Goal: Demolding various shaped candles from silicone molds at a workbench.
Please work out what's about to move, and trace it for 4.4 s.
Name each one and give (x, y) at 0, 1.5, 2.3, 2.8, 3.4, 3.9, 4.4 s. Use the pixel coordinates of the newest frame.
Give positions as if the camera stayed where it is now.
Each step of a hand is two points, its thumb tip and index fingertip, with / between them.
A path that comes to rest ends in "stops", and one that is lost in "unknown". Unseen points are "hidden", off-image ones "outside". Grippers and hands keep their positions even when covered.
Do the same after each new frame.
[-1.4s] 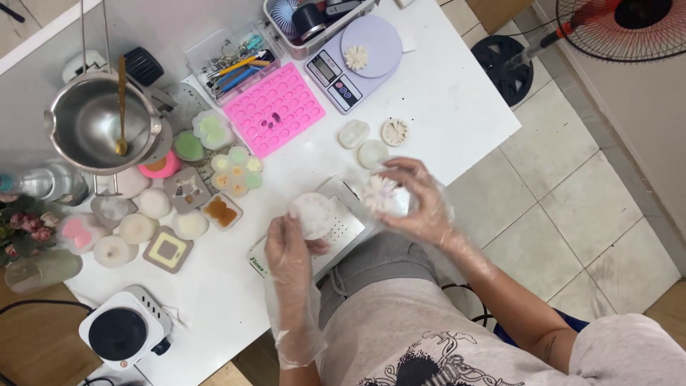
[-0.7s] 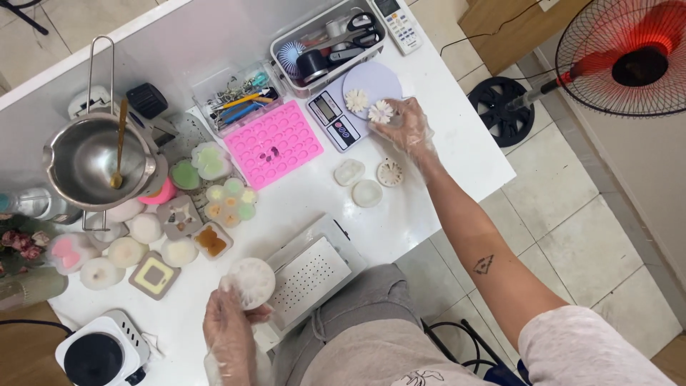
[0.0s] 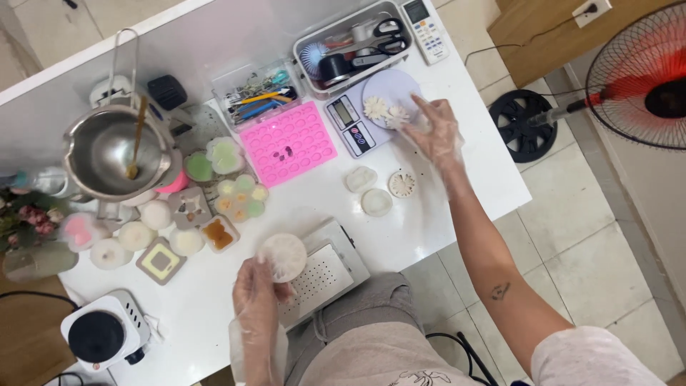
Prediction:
wide round translucent silicone mold: (283, 257) (423, 174) (374, 161) (368, 168) (361, 178) stops
left hand: (262, 256)/(273, 256) (268, 261)/(275, 257) (263, 266)/(268, 261) (303, 282)/(304, 273) (302, 325)/(304, 326) unknown
right hand: (401, 131)/(412, 95) (426, 185)/(431, 163) (380, 159)/(378, 150) (350, 174)/(367, 140) (238, 220)/(238, 210) (250, 193)/(256, 180) (268, 196)/(281, 179)

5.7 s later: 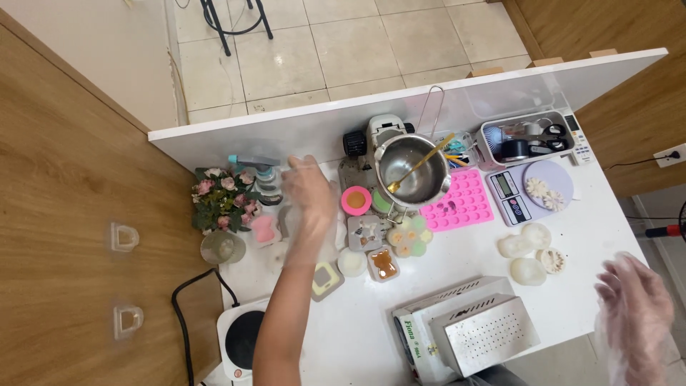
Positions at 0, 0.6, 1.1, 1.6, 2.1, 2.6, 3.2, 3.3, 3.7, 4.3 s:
dome-shaped translucent silicone mold: hidden (461, 347) (513, 352) (489, 324) (505, 326) (509, 328) (509, 330) (507, 329) (512, 326) (504, 319)
left hand: (329, 182)/(304, 164) (494, 378)/(462, 341) outside/(515, 343) (525, 355)/(485, 318) (539, 355)/(510, 328) (538, 350)/(519, 325) (511, 341)/(509, 334) (503, 339)/(500, 330) (540, 346)/(528, 327) (549, 349)/(523, 321)
right hand: (617, 265)/(626, 261) (508, 364)/(489, 313) (546, 374)/(525, 332) (542, 359)/(534, 318) (557, 358)/(550, 318) (567, 341)/(539, 318) (562, 330)/(529, 319) (559, 329)/(526, 319) (557, 328)/(522, 316) (541, 329)/(523, 323)

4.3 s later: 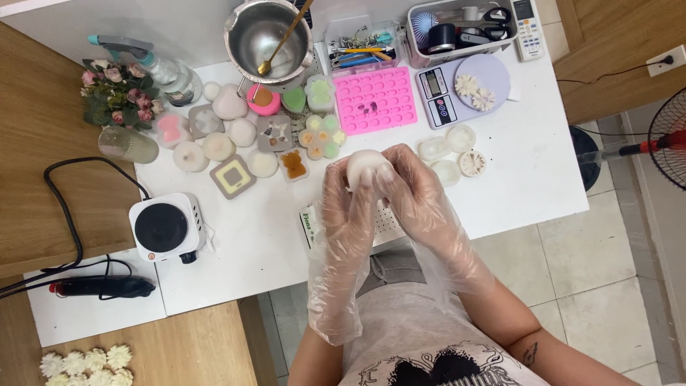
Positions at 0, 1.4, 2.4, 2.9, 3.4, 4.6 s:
small white rosebud candle: hidden (364, 172) (365, 175) (362, 180) (354, 182) (360, 176)
left hand: (368, 177)/(367, 163) (335, 161)/(358, 165) (334, 156)/(363, 158) (338, 159)/(367, 160) (337, 166)/(351, 158) (339, 163)/(349, 154)
right hand: (381, 169)/(376, 170) (381, 154)/(364, 166) (382, 155)/(365, 160) (390, 154)/(370, 166) (380, 165)/(371, 174) (376, 183)/(386, 131)

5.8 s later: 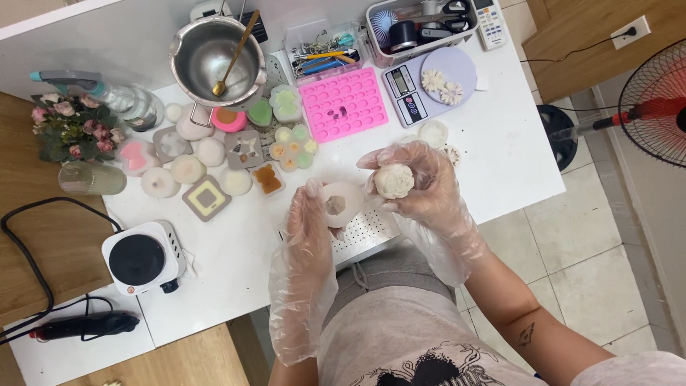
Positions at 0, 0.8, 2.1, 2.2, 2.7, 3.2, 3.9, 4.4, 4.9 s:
dome-shaped translucent silicone mold: (339, 203) (330, 185) (465, 115) (462, 119) (452, 127) (452, 126) (467, 122) stops
small white rosebud candle: (393, 180) (439, 151) (550, 124) (543, 123) (487, 67) (443, 47) (441, 55) stops
left hand: (317, 202)/(325, 188) (344, 208)/(314, 160) (465, 132)/(460, 108) (461, 132)/(457, 108) (449, 139)/(449, 117) (445, 136)/(445, 118) (470, 138)/(460, 118) (495, 159)/(485, 174) (459, 200)/(451, 212)
right hand: (385, 205)/(389, 163) (426, 166)/(444, 137) (530, 138)/(543, 126) (523, 137)/(536, 123) (477, 82)/(482, 63) (441, 62)/(432, 45) (449, 57)/(440, 45) (462, 67)/(462, 54) (407, 82)/(396, 79)

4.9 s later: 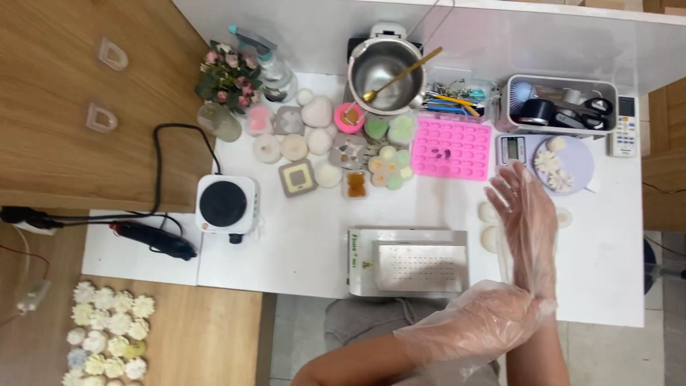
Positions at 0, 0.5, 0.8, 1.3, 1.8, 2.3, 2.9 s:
small ball-shaped white silicone mold: (304, 98) (309, 91) (312, 87) (317, 81) (394, 220) (440, 270) (433, 293)
left hand: (544, 314)/(525, 318) (316, 103)/(322, 97) (330, 106)/(336, 98) (318, 87)/(316, 88) (410, 241)/(398, 214) outside (417, 285)/(415, 278)
right hand: (537, 178)/(519, 165) (642, 269)/(629, 258) (658, 300)/(642, 289) (617, 267)/(601, 254) (410, 225)/(393, 187) (459, 271)/(436, 234) (441, 302)/(439, 268)

